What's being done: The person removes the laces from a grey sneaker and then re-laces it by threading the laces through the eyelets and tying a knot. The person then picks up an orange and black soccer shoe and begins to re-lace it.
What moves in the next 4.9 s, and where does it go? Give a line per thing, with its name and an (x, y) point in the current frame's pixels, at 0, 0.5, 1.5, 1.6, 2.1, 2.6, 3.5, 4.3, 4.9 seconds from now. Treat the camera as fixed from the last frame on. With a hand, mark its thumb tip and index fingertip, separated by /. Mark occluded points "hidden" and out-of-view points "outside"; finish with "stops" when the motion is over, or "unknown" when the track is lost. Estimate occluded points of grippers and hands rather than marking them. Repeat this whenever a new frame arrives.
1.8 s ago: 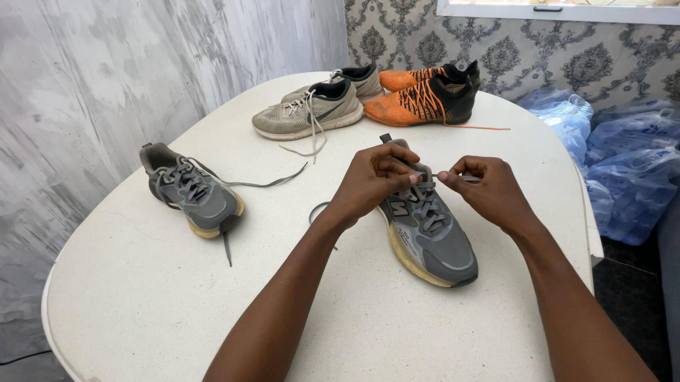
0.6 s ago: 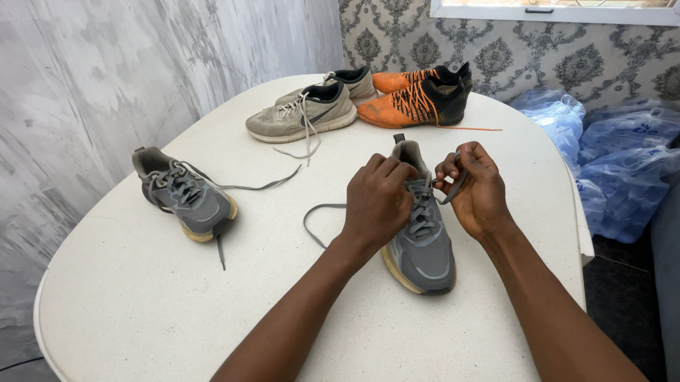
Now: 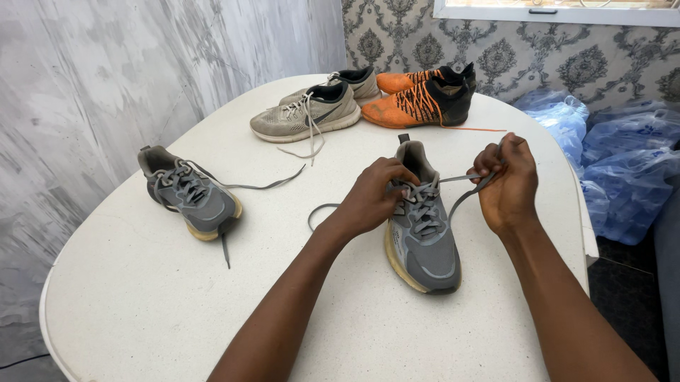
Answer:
grey sneaker with yellow sole: (422, 228) (423, 228) (422, 225) (422, 225) (417, 225) (412, 229) (403, 231) (334, 205) (202, 264)
left hand: (409, 196)/(415, 188) (406, 193)/(408, 189) (404, 191)/(399, 186) (403, 190)/(397, 186) (403, 190)/(398, 185) (400, 194)/(399, 191) (388, 189)/(388, 183) (312, 153)/(301, 147) (172, 203)/(174, 205)
right hand: (506, 132)/(500, 146) (423, 194)/(420, 177) (417, 204)/(416, 192) (419, 203)/(419, 196) (420, 199)/(420, 194) (428, 178)/(415, 174) (403, 229)/(411, 180) (345, 251)/(363, 177) (243, 357)/(207, 261)

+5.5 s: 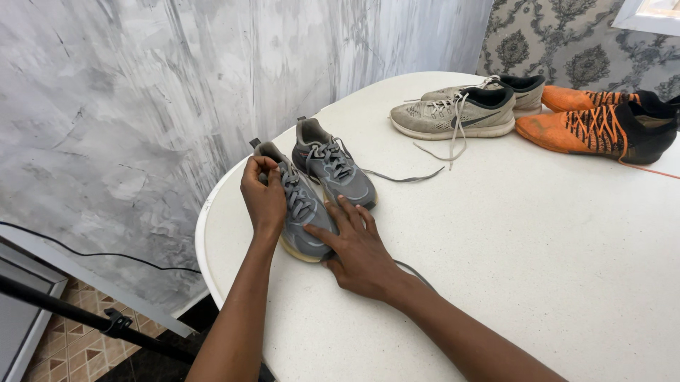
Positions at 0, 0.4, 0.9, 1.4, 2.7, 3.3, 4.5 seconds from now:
grey sneaker with yellow sole: (295, 208) (305, 211) (251, 205) stops
orange and black soccer shoe: (595, 133) (595, 133) (595, 133) (595, 133) (552, 257) (544, 236) (568, 261)
left hand: (276, 167)/(277, 168) (287, 169)/(282, 167) (422, 202)/(420, 198) (445, 218)/(443, 215) (456, 225)/(453, 201) (457, 218)/(462, 207) (455, 203)/(450, 205)
right hand: (327, 265)/(306, 228) (312, 266)/(311, 230) (398, 241)/(390, 211) (458, 219)/(451, 214) (470, 225)/(463, 225) (493, 210)/(492, 198) (484, 208)/(477, 200)

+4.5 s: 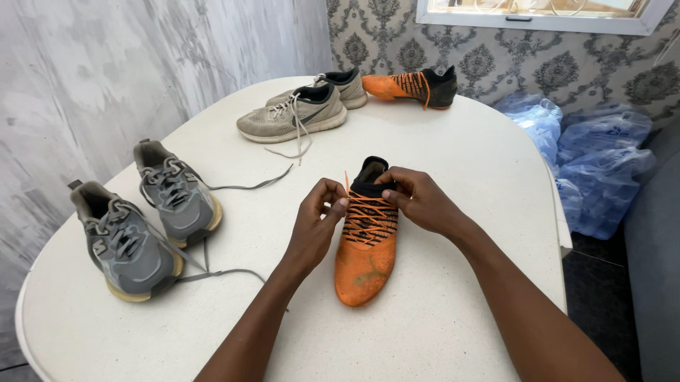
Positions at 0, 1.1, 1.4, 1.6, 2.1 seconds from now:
left hand: (351, 196)/(348, 198) (337, 204)/(328, 215) (296, 171)/(297, 201) (307, 181)/(308, 205) (255, 172)/(262, 189)

